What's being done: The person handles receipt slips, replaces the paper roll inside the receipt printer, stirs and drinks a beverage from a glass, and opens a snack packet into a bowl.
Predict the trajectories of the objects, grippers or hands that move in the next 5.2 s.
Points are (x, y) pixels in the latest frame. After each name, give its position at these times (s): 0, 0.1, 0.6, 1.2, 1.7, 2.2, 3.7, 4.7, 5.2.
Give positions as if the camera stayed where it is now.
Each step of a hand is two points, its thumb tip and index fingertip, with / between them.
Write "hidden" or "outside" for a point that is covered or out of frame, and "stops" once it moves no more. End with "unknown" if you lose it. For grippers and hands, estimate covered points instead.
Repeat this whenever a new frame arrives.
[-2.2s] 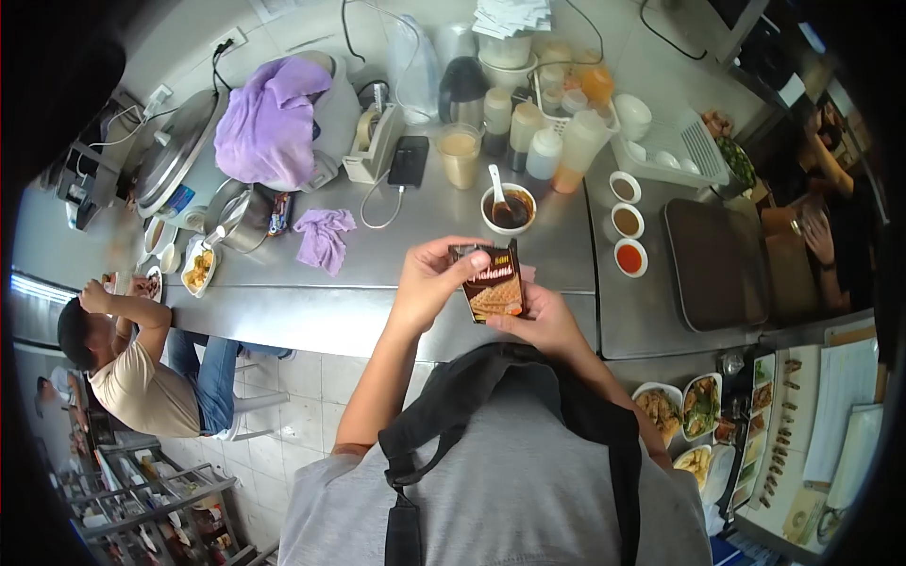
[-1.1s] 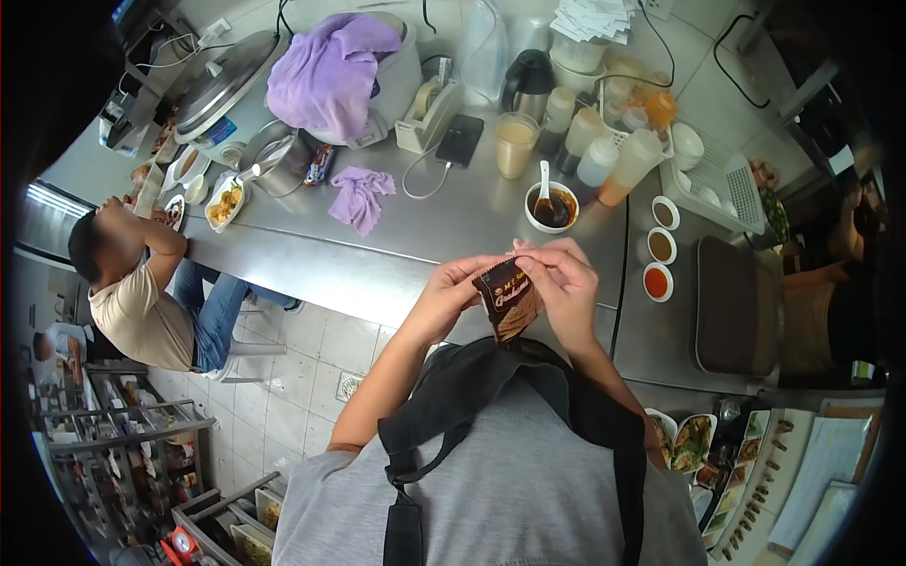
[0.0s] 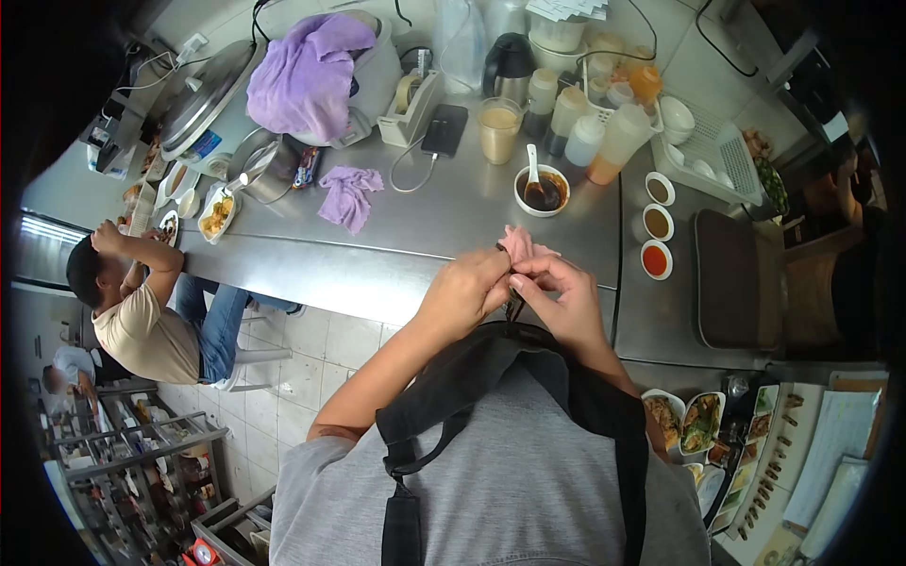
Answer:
brown graham cracker packet: (512, 294) (517, 299) (523, 283) (503, 275) (483, 281) (548, 413) (535, 272) (522, 276) (516, 278)
left hand: (511, 286)/(504, 273) (509, 295)/(504, 281) (521, 297)/(517, 285) (506, 285)/(507, 273) (481, 298)/(481, 277) (548, 526)/(572, 544) (557, 264)/(562, 254) (567, 297)/(573, 291) (530, 273)/(531, 272)
right hand: (517, 280)/(521, 270) (519, 282)/(522, 276) (527, 288)/(535, 282) (519, 277)/(532, 275) (497, 288)/(493, 278) (597, 472)/(620, 490) (564, 264)/(568, 261) (587, 298)/(578, 299) (545, 269)/(539, 288)

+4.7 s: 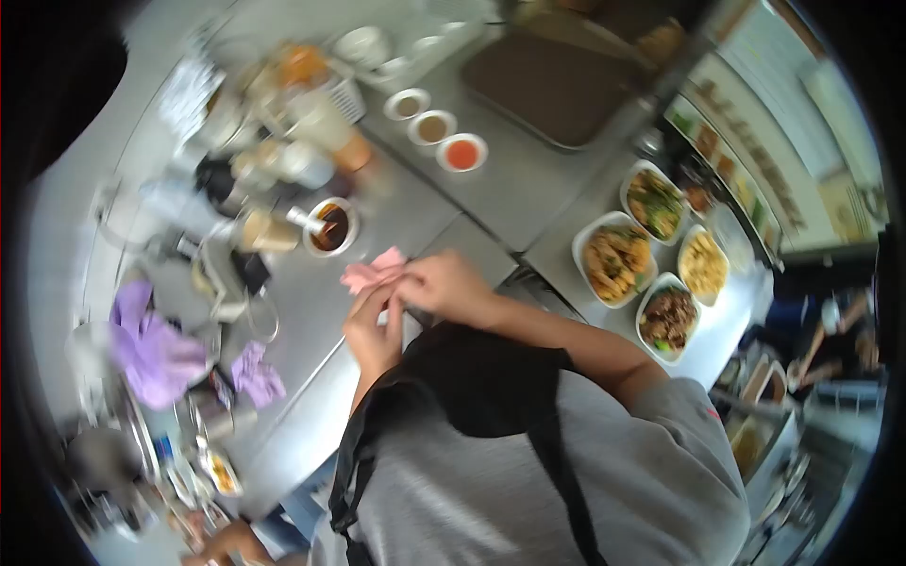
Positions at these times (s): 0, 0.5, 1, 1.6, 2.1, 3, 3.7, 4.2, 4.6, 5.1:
brown graham cracker packet: (379, 303) (380, 305) (379, 317) (388, 315) (382, 336) (304, 332) stops
cream-white cup: (362, 47) (362, 47) (362, 47) (362, 47) (362, 47) (362, 47) (362, 47) (362, 47) (354, 45) (362, 131)
small white sauce dishes: hidden hidden hidden (550, 168) (550, 168) (572, 173) (586, 153) (421, 36) (425, 43) (425, 43)
left hand: (394, 296)/(393, 287) (350, 319)/(357, 312) (343, 333)/(346, 329) (355, 328)/(351, 322) (350, 325)/(341, 320) (290, 339)/(288, 339) (291, 263)/(292, 250) (344, 250)/(346, 234) (353, 259)/(349, 243) (322, 234)/(313, 222)
right hand: (401, 283)/(405, 285) (358, 300)/(373, 315) (347, 321)/(364, 323) (371, 311)/(370, 314) (364, 315)/(368, 314) (535, 146)/(538, 133) (579, 175)/(581, 133) (421, 48)/(419, 19) (366, 58)/(351, 39) (380, 146)/(375, 139)

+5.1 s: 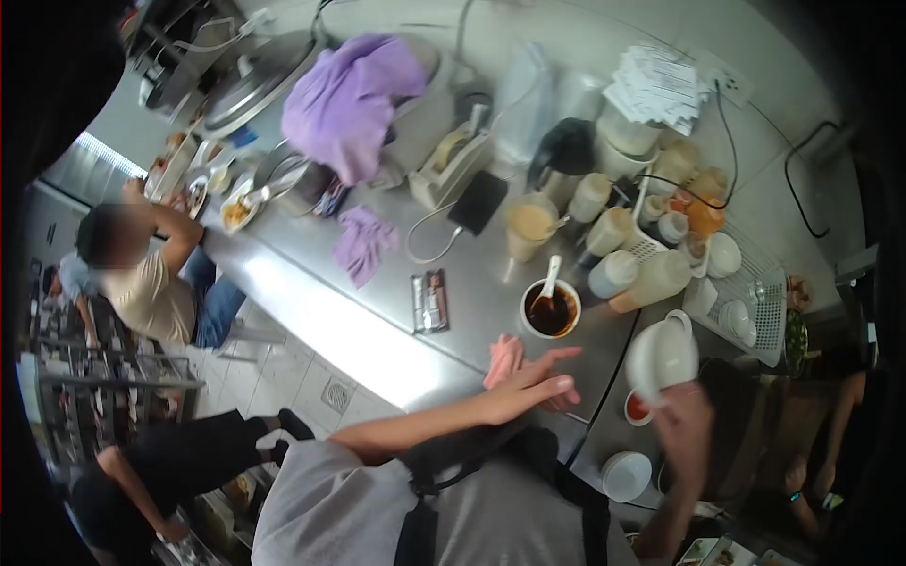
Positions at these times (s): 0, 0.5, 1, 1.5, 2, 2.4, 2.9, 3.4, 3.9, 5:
brown graham cracker packet: (429, 301) (429, 301) (429, 301) (429, 301) (429, 301) (450, 294) (495, 348) (473, 386) (459, 399) (487, 400)
cream-white cup: (661, 359) (394, 292) (400, 258) stops
bluish-white bowl: (626, 475) (621, 476) (630, 462) (774, 306) (740, 271) (741, 282) stops
left hand: (566, 380)/(572, 347) (379, 308)/(386, 304) (388, 266)/(390, 270) (374, 271)/(358, 258) (460, 314)/(435, 287) (459, 293)/(447, 279) (483, 370)/(478, 368) (468, 407)/(480, 401) (467, 409)/(478, 405) (491, 413)/(522, 375)
right hand: (652, 404)/(659, 396) (601, 466)/(645, 439) (610, 471)/(660, 459) (758, 311)/(797, 302) (725, 284)/(748, 259) (740, 295)/(756, 283) (489, 368)/(492, 367) (483, 395)/(483, 396) (478, 405)/(471, 411) (506, 390)/(506, 389)

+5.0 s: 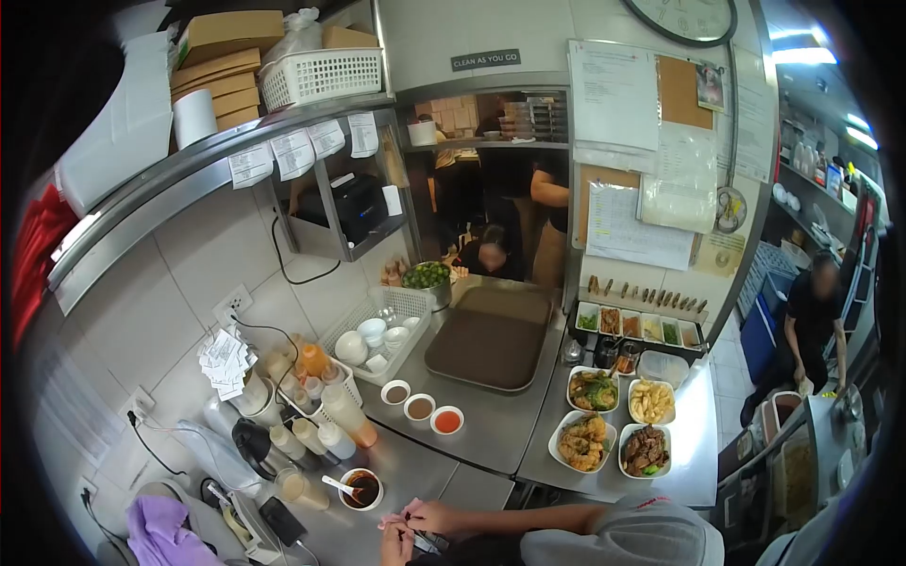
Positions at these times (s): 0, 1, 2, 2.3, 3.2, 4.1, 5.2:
brown graham cracker packet: (423, 539) (423, 520) (425, 524) (426, 523) (414, 529) outside (391, 565)
left hand: (412, 532)/(390, 510) (401, 522)/(392, 515) (394, 520)/(387, 515) (397, 523)/(390, 517) (395, 540)/(387, 534) outside outside
right hand: (406, 523)/(409, 524) (405, 508)/(410, 509) (400, 510)/(406, 508) (401, 509)/(408, 508) (389, 521)/(395, 521) outside/(387, 562) (380, 555)/(381, 553)

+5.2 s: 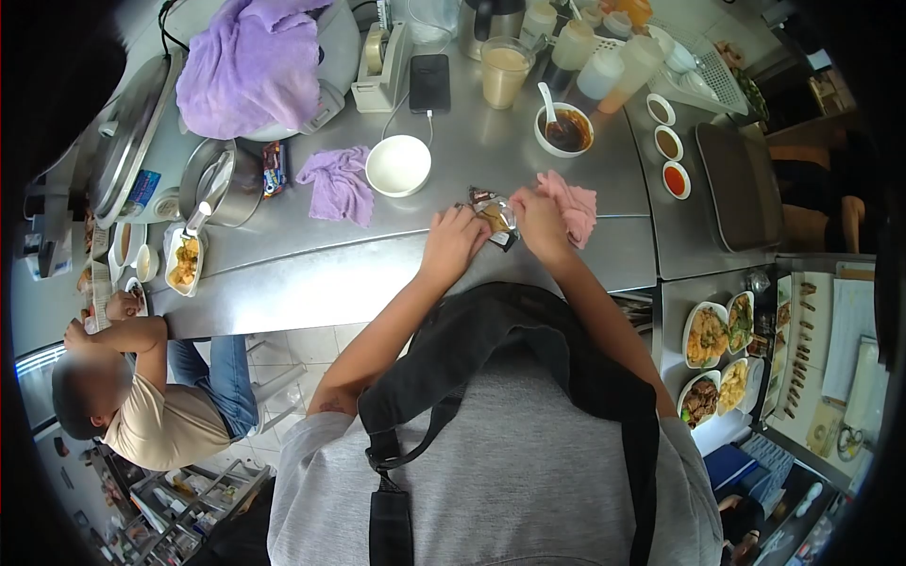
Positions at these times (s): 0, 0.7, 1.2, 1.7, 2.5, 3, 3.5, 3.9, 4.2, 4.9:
brown graham cracker packet: (494, 219) (492, 217) (483, 163) (485, 155) (491, 160) (484, 160) (482, 170) stops
left hand: (488, 235)/(483, 231) (481, 238)/(478, 234) (475, 180)/(475, 167) (466, 145)/(478, 143) (498, 181)/(496, 169) (496, 195)/(493, 185) (500, 194)/(491, 188) (501, 197)/(492, 188) (498, 194)/(487, 184) (485, 172)/(455, 148)
right hand: (513, 203)/(514, 203) (515, 208)/(520, 208) (505, 166)/(513, 150) (669, 559)/(663, 542) (511, 174)/(517, 174) (506, 184)/(513, 187) (513, 184)/(517, 186) (512, 186)/(518, 189) (509, 188)/(517, 189) (496, 171)/(490, 157)

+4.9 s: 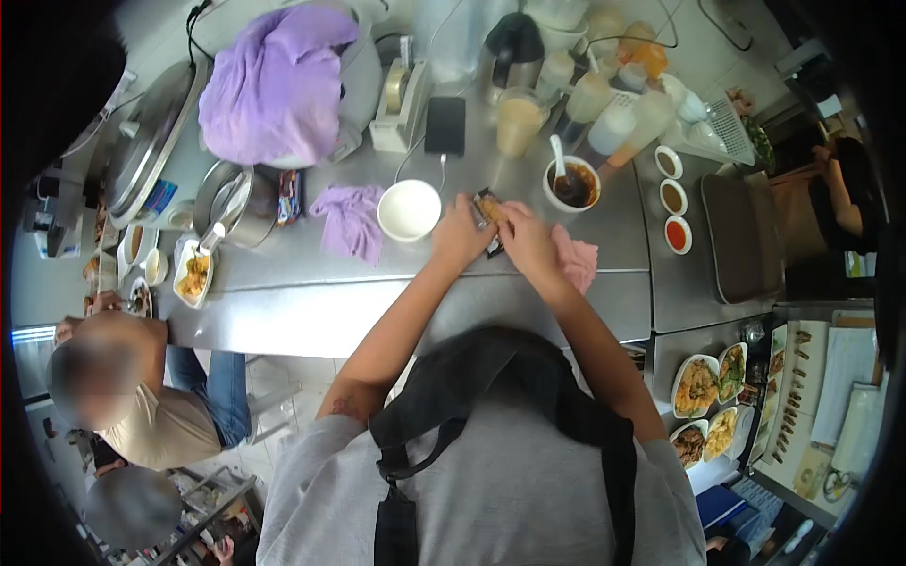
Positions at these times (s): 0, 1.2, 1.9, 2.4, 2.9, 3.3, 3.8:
bluish-white bowl: (691, 108) (692, 103) (723, 109) (567, 234) (507, 219) (512, 207) (512, 207)
left hand: (492, 224)/(465, 198) (496, 236)/(478, 216) (474, 284)/(453, 263) (524, 289)/(516, 289) (495, 333)/(500, 328) (563, 316)/(570, 314) (670, 268)/(665, 277)
right hand: (503, 224)/(498, 210) (676, 111)/(679, 109) (716, 109)/(720, 118) (571, 273)/(574, 272) (510, 256)/(513, 254) (641, 179)/(640, 176) unknown

